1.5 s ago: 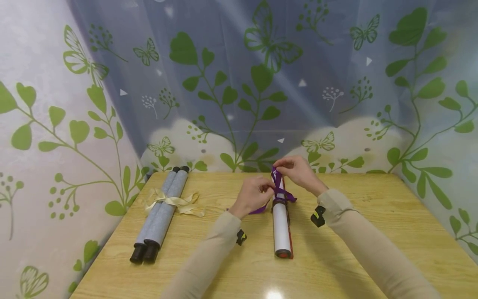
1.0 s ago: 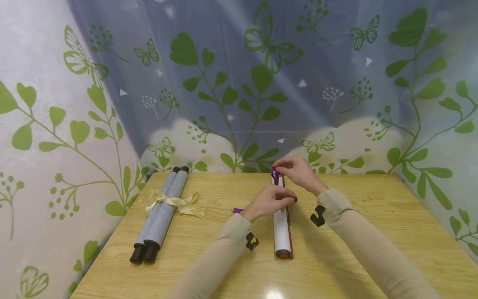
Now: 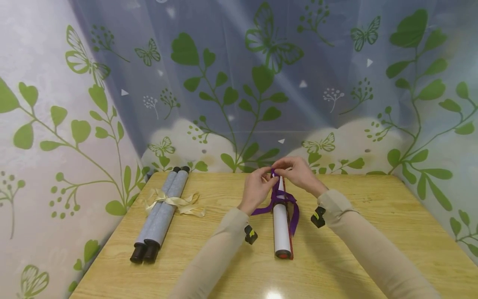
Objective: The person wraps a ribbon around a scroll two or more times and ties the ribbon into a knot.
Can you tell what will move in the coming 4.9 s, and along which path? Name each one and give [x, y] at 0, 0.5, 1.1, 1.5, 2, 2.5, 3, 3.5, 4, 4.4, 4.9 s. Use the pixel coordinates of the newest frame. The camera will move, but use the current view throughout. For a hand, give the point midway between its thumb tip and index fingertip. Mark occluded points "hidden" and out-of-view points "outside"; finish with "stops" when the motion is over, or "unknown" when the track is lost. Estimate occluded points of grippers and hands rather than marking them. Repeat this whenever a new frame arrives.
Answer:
right hand: [272, 168] [271, 169] [276, 191] [274, 193] [278, 192] [286, 198] [276, 202] [278, 197] [279, 199] [280, 197] [282, 193]

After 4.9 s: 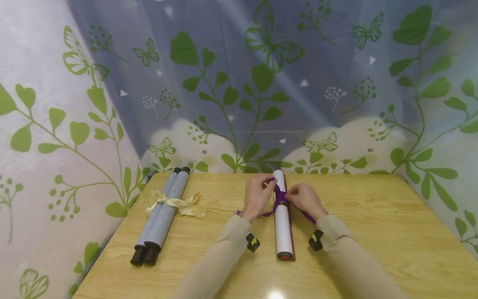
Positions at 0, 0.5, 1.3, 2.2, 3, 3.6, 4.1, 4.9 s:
left hand: [274, 178] [274, 178] [274, 177] [272, 178] [267, 183] [266, 188] [267, 191] [253, 201]
right hand: [284, 194] [282, 195] [282, 192] [282, 194] [289, 193] [291, 194] [285, 193] [300, 191]

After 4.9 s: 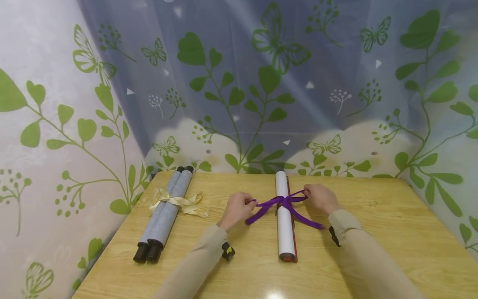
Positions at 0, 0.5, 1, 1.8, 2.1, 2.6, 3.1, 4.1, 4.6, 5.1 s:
white scroll with red edge: [285, 213] [285, 213] [285, 213] [285, 213] [285, 213] [285, 213] [285, 213] [261, 213] [227, 204] [193, 194]
purple ribbon: [283, 202] [283, 202] [282, 202] [282, 201] [282, 202] [285, 202] [283, 203] [265, 203] [232, 194] [200, 185]
left hand: [256, 201] [254, 207] [253, 210] [256, 190] [261, 188] [276, 205] [284, 212] [262, 209] [231, 199] [198, 188]
right hand: [303, 193] [304, 195] [308, 195] [304, 188] [304, 185] [294, 193] [287, 204] [281, 207] [309, 204] [327, 206]

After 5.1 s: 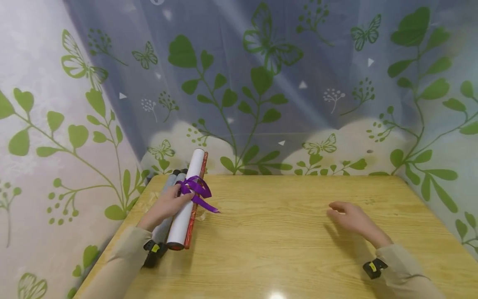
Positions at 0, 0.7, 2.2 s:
white scroll with red edge: [189, 197] [147, 181] hidden
purple ribbon: [195, 188] [152, 177] hidden
left hand: [193, 191] [152, 180] unknown

